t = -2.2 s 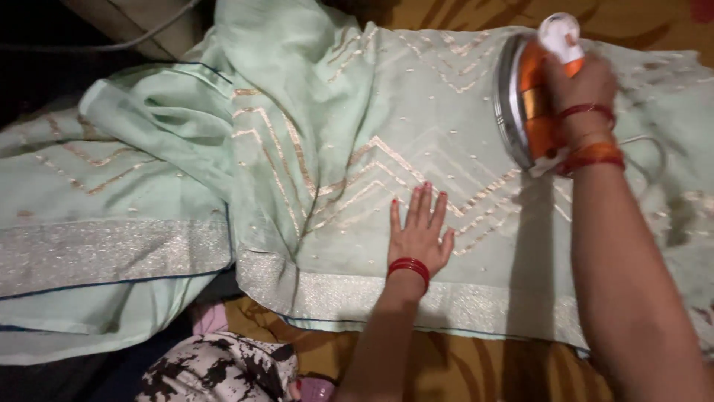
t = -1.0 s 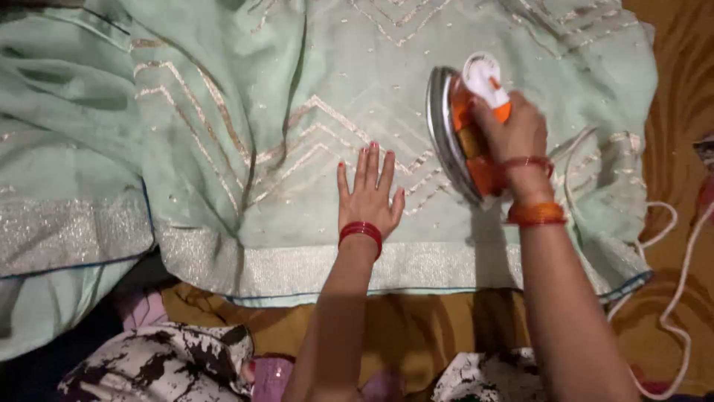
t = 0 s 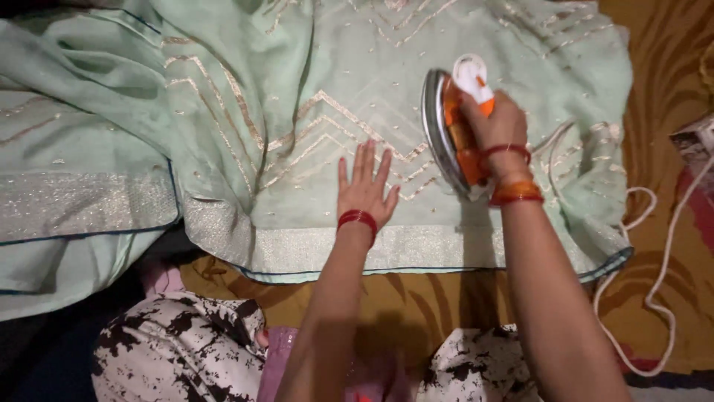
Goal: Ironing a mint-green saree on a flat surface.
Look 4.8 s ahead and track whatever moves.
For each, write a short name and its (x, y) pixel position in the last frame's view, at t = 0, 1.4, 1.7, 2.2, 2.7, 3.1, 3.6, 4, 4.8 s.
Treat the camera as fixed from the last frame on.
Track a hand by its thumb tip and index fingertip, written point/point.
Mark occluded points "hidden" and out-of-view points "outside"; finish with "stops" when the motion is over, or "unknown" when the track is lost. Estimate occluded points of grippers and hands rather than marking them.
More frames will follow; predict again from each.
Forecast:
orange and white electric iron: (461, 127) (409, 158) (396, 107) (384, 152) (379, 125) (373, 139) (368, 144) (374, 132) (448, 106)
left hand: (393, 184)/(383, 147) (370, 198)/(351, 160) (370, 195)/(351, 158) (364, 195)/(344, 158) (345, 186)/(323, 152) stops
right hand: (462, 96)/(482, 101) (403, 143)/(426, 139) (391, 84)/(415, 82) (375, 138)/(396, 130) (365, 105)/(390, 102) (362, 119)/(387, 115) (360, 128)/(385, 125) (366, 118)/(392, 111) (446, 83)/(474, 83)

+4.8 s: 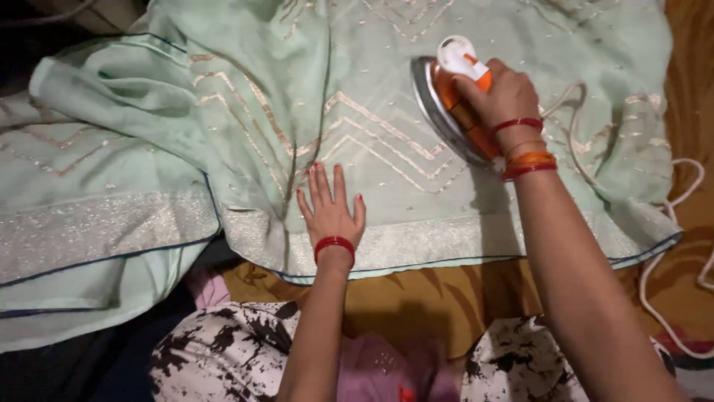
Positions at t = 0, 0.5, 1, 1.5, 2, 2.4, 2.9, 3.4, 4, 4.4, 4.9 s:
orange and white electric iron: (457, 106) (485, 151) (493, 90) (497, 157) (503, 253) (501, 255) (477, 248) (449, 251) (424, 254) (425, 244) (415, 219)
left hand: (356, 197)/(334, 164) (354, 195)/(333, 162) (351, 195)/(329, 163) (376, 205)/(357, 167) (437, 257)/(438, 219) (403, 255)/(394, 216) (378, 253)/(362, 212) (377, 253)/(361, 213) (370, 250)/(359, 212) (369, 246)/(357, 208) (343, 224)/(327, 189)
right hand: (454, 83)/(483, 80) (486, 130)/(514, 125) (492, 60)/(517, 63) (502, 134)/(520, 125) (510, 247)/(524, 225) (502, 250)/(518, 235) (472, 242)/(493, 228) (442, 248)/(461, 230) (421, 246)/(443, 226) (415, 238)/(439, 223) (404, 211)/(430, 200)

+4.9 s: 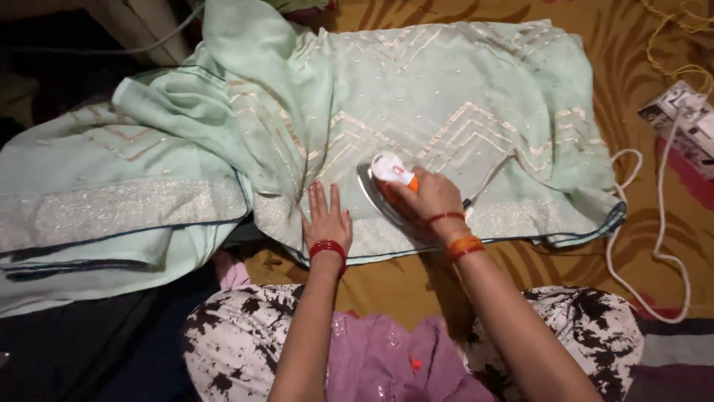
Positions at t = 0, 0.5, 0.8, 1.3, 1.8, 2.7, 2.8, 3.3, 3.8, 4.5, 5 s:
orange and white electric iron: (400, 197) (386, 191) (379, 163) (419, 171) (432, 153) (458, 126) (464, 133) (464, 125) (458, 127) (433, 90) (420, 142)
left hand: (344, 212)/(330, 183) (358, 195)/(341, 169) (358, 197)/(340, 170) (359, 200)/(341, 171) (356, 202)/(340, 172) (414, 172)/(400, 145) (414, 174)/(401, 147) (411, 173)/(398, 147) (417, 177)/(404, 150) (404, 179)/(391, 152) (399, 176)/(385, 150)
right hand: (391, 188)/(411, 183) (382, 179)/(402, 171) (375, 150)/(396, 147) (420, 164)/(435, 154) (433, 144)/(448, 135) (462, 105)/(475, 109) (468, 112)/(478, 114) (470, 101)/(482, 108) (461, 104)/(473, 107) (432, 68)/(449, 69) (417, 121)/(435, 123)

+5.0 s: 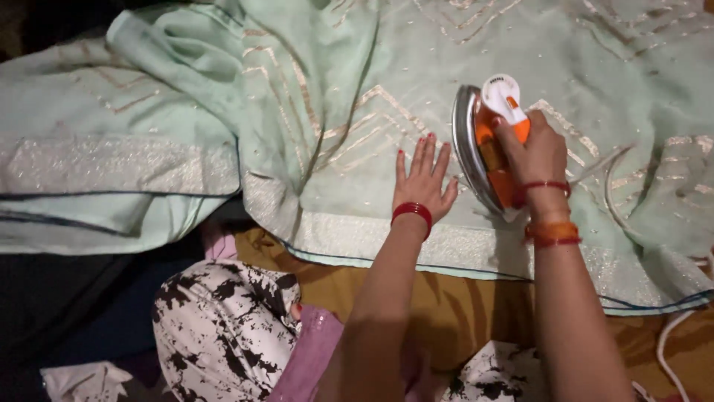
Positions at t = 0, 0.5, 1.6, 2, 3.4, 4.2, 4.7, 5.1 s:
orange and white electric iron: (491, 147) (496, 83) (496, 80) (502, 148) (501, 130) (455, 142) (454, 68) (471, 123)
left hand: (452, 181)/(443, 144) (451, 182)/(441, 145) (454, 181)/(442, 142) (456, 180)/(443, 141) (414, 163)/(396, 129) stops
right hand: (496, 119)/(521, 123) (501, 55)/(525, 58) (501, 49)/(525, 53) (512, 120)/(537, 124) (503, 112)/(528, 109) (452, 130)/(479, 125) (450, 47)/(475, 41) (473, 103)/(503, 102)

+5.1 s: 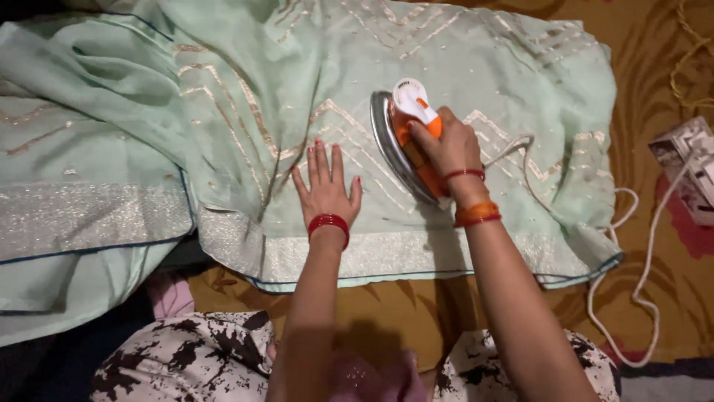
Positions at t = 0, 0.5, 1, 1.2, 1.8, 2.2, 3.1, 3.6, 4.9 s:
orange and white electric iron: (409, 142) (454, 85) (475, 126) (486, 149) (476, 127) (491, 179) (447, 256) (484, 284) (400, 292)
left hand: (356, 178)/(334, 144) (356, 180)/(333, 145) (360, 178)/(338, 143) (361, 177)/(338, 143) (358, 176)/(337, 140) (359, 232)/(343, 188) (347, 270)/(330, 222) (344, 270)/(326, 218) (289, 215)/(274, 185)
right hand: (411, 124)/(436, 122) (460, 57)/(482, 59) (481, 101)/(500, 104) (496, 124)/(516, 130) (485, 101)/(504, 107) (499, 166)/(515, 157) (475, 266)/(472, 244) (489, 292)/(494, 263) (397, 295)/(416, 270)

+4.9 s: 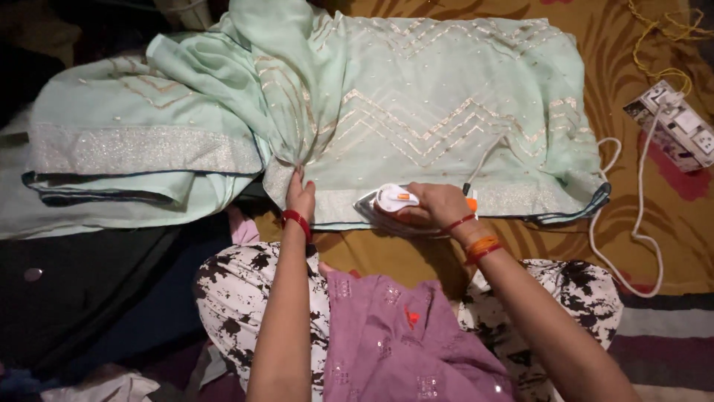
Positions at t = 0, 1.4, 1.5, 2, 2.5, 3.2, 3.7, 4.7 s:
orange and white electric iron: (404, 211) (370, 188) (370, 196) (375, 182) (382, 190) (388, 175) (402, 189) (434, 171)
left hand: (313, 184)/(300, 163) (316, 188)/(307, 162) (316, 189)/(309, 163) (326, 193)/(315, 165) (334, 198)/(320, 169) (346, 202)/(332, 168) (349, 203)/(333, 169) (393, 187)/(382, 159)
right hand: (401, 211)/(414, 193) (359, 185)/(379, 174) (360, 198)/(379, 185) (365, 177)/(386, 169) (372, 185)/(393, 179) (379, 169)/(402, 165) (392, 181)/(416, 178) (427, 159)/(447, 158)

